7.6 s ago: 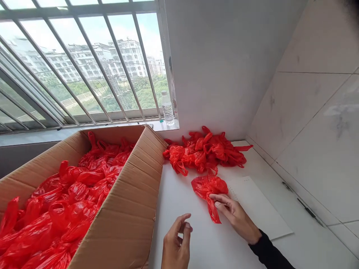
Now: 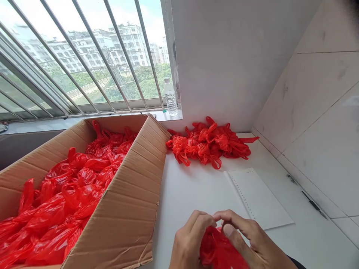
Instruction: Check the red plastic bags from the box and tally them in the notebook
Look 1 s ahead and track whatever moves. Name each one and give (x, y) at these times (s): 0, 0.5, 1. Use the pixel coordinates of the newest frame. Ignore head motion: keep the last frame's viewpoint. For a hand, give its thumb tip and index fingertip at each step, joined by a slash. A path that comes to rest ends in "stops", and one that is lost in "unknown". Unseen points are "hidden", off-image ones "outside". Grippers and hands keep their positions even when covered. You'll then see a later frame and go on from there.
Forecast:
red plastic bag: (219, 250) (225, 248) (216, 243)
left hand: (218, 237)/(220, 236) (215, 251)/(211, 214) unknown
right hand: (225, 230)/(211, 221) (225, 223)/(228, 241) (238, 214)/(229, 208)

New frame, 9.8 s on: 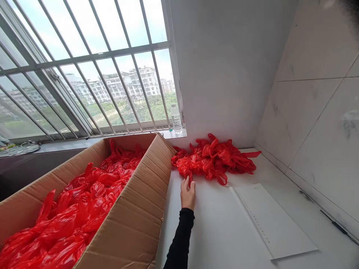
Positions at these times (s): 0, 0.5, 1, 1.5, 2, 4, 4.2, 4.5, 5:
red plastic bag: (185, 167) (210, 231) (219, 243) (222, 249) (223, 253) (220, 249) (216, 245) (214, 243) (216, 241)
left hand: (193, 178)/(190, 175) (214, 245)/(213, 229) (212, 245)/(215, 251) (204, 236)/(204, 235) (206, 244)/(203, 241) unknown

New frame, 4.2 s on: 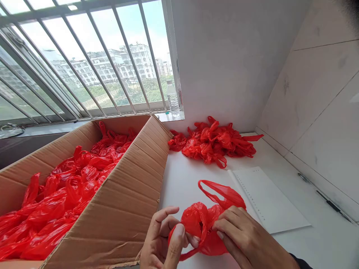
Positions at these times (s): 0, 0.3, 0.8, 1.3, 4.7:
red plastic bag: (211, 226) (209, 224) (211, 223) (218, 228) (204, 246)
right hand: (223, 230)/(215, 236) (221, 232)/(222, 246) (229, 226)/(214, 209) (226, 230)/(221, 214) unknown

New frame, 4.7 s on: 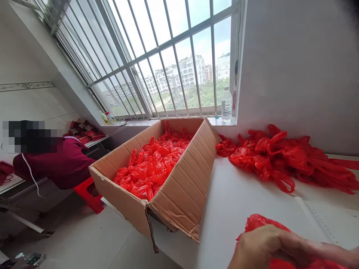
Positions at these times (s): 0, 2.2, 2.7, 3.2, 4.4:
red plastic bag: (269, 241) (273, 248) (273, 248) (276, 248) (269, 240)
left hand: outside/(319, 254) outside (271, 238)/(273, 231) (253, 229)/(250, 239) (230, 219)/(239, 205)

